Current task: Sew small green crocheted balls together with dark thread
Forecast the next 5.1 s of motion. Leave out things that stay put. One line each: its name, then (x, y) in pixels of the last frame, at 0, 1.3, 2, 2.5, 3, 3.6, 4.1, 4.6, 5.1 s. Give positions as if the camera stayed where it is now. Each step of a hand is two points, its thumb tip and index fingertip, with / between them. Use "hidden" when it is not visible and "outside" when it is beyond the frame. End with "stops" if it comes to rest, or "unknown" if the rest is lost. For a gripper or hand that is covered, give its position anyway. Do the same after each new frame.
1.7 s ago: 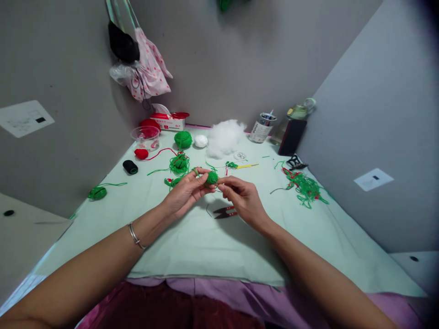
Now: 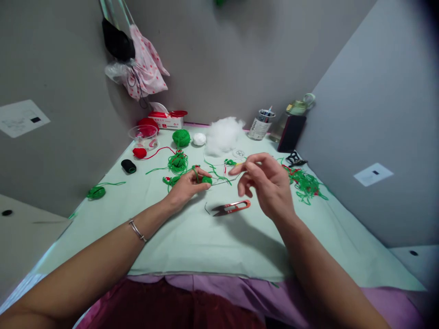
small green crocheted ball: (206, 181) (212, 181) (206, 174) (209, 179) (209, 175) (209, 178) (210, 178) (212, 181) (213, 188)
needle with dark thread: (228, 176) (218, 185) (210, 186) (213, 185) (221, 181) (217, 188) (217, 187) (216, 188) (224, 177)
left hand: (212, 186)/(210, 179) (217, 187)/(213, 179) (209, 176)/(207, 170) (213, 184)/(215, 176) (208, 174)/(211, 169) (209, 178)/(211, 172) (209, 177)/(210, 172) (213, 182)/(212, 176) (217, 192)/(219, 184)
right hand: (244, 164)/(244, 169) (220, 186)/(219, 188) (212, 182)/(210, 184) (214, 189)/(213, 192) (225, 179)/(223, 182) (220, 188)/(216, 191) (216, 187)/(213, 188) (215, 184)/(220, 186) (229, 174)/(230, 178)

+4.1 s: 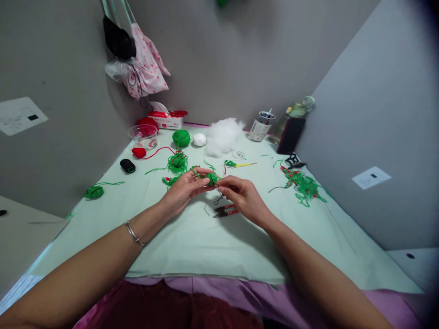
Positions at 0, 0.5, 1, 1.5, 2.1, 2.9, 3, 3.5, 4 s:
small green crocheted ball: (212, 179) (213, 182) (214, 189) (213, 185) (213, 183) (214, 188) (214, 189) (213, 188) (218, 189)
needle with dark thread: (218, 188) (218, 189) (226, 178) (250, 173) (224, 186) (221, 191) (220, 192) (220, 191) (221, 184)
left hand: (211, 178)/(212, 173) (215, 183)/(214, 177) (219, 194)/(220, 186) (215, 188)/(214, 179) (215, 187)/(217, 178) (218, 196)/(215, 184) (218, 197)/(215, 185) (220, 193)/(212, 185) (222, 197)/(221, 187)
right hand: (218, 188)/(215, 190) (216, 185)/(221, 187) (232, 175)/(232, 180) (256, 165)/(255, 169) (227, 184)/(225, 188) (221, 188)/(222, 192) (220, 188)/(222, 192) (221, 186)/(220, 187) (224, 186)/(219, 189)

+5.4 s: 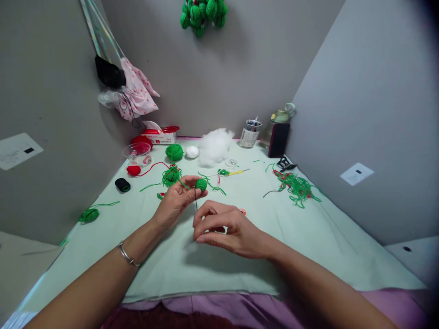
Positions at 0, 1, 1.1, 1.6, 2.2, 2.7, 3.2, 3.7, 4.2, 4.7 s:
small green crocheted ball: (201, 185) (200, 186) (200, 186) (200, 186) (201, 188) (201, 189) (203, 190) (200, 190) (205, 194) (200, 187)
needle with dark thread: (196, 208) (206, 197) (206, 198) (206, 198) (205, 198) (204, 199) (205, 201) (204, 202) (213, 192) (206, 198)
left hand: (202, 190)/(200, 180) (202, 190)/(196, 183) (202, 190)/(196, 183) (203, 191)/(195, 185) (202, 189)/(195, 187) (202, 189)/(194, 188) (206, 193)/(197, 191) (205, 195)/(197, 187) (206, 199)/(203, 189) (203, 191)/(197, 183)
right hand: (198, 240)/(197, 244) (210, 198)/(210, 203) (210, 198)/(209, 203) (209, 198)/(209, 203) (208, 197)/(204, 198) (206, 199)/(204, 200) (207, 196)/(210, 202) (204, 200)/(210, 204) (214, 191)/(215, 196) (207, 197)/(209, 206)

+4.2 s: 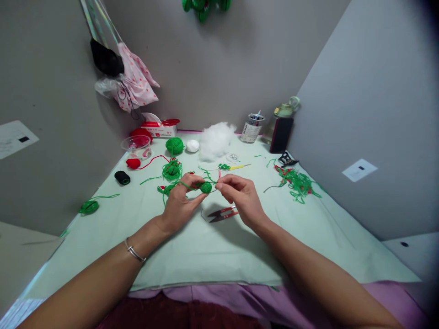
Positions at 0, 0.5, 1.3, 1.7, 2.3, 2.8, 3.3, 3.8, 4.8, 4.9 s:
small green crocheted ball: (206, 187) (202, 181) (203, 181) (204, 183) (212, 197) (212, 197) (217, 206) (209, 187) (204, 185) (204, 186)
needle with dark thread: (215, 186) (207, 192) (206, 191) (209, 190) (225, 179) (226, 178) (238, 188) (225, 181) (210, 192) (210, 192)
left hand: (207, 193)/(205, 182) (204, 185)/(198, 177) (205, 185)/(200, 176) (207, 188)/(201, 182) (216, 199)/(213, 193) (216, 200)/(213, 195) (220, 213)/(219, 206) (209, 190)/(210, 181) (206, 187)/(200, 181) (206, 188)/(200, 181)
right hand: (216, 185)/(217, 190) (208, 190)/(210, 199) (207, 195)/(208, 198) (211, 188)/(211, 193) (225, 176)/(225, 179) (227, 173)/(228, 176) (242, 162)/(247, 168) (228, 177)/(226, 179) (212, 192)/(211, 196) (212, 191)/(212, 195)

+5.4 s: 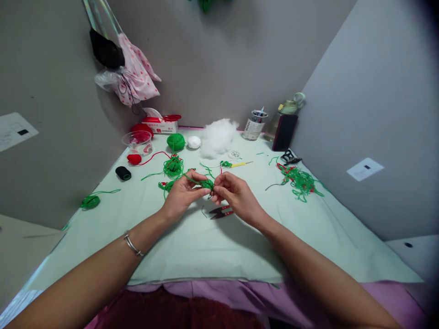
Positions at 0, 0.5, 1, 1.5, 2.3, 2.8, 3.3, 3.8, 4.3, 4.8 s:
small green crocheted ball: (207, 185) (215, 197) (211, 191) (207, 185) (208, 187) (207, 187) (208, 189) (208, 197) (213, 192) (204, 180)
needle with dark thread: (213, 190) (229, 175) (231, 176) (218, 186) (215, 190) (214, 190) (212, 189) (221, 180) (222, 178) (208, 189)
left hand: (212, 190)/(205, 182) (217, 202)/(218, 193) (214, 195)/(217, 186) (209, 187)/(211, 178) (211, 192)/(210, 182) (211, 193)/(208, 182) (214, 195)/(211, 187) (217, 202)/(209, 196) (218, 202)/(222, 187) (208, 185)/(207, 174)
right hand: (213, 186)/(216, 188) (230, 168)/(231, 172) (232, 170)/(232, 171) (223, 184)/(219, 189) (217, 188)/(216, 191) (214, 187)/(215, 190) (215, 189)/(213, 192) (224, 176)/(224, 182) (224, 176)/(224, 177) (211, 191)/(209, 193)

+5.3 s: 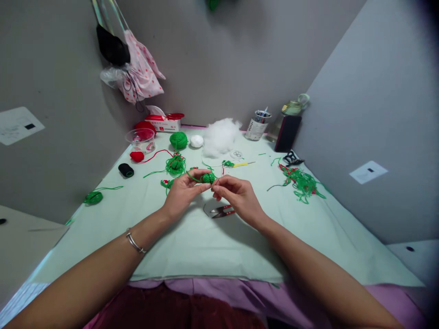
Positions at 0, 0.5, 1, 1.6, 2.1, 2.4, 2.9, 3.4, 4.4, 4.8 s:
needle with dark thread: (212, 186) (211, 185) (222, 170) (217, 183) (217, 185) (217, 185) (216, 184) (216, 183) (217, 185) (221, 182)
right hand: (212, 188)/(213, 191) (213, 184)/(215, 188) (225, 173)/(225, 176) (222, 183)/(218, 185) (221, 185)/(218, 188) (218, 185)/(219, 190) (221, 184)/(217, 186) (219, 184)/(216, 186) (220, 183)/(216, 185) (230, 183)/(220, 187)

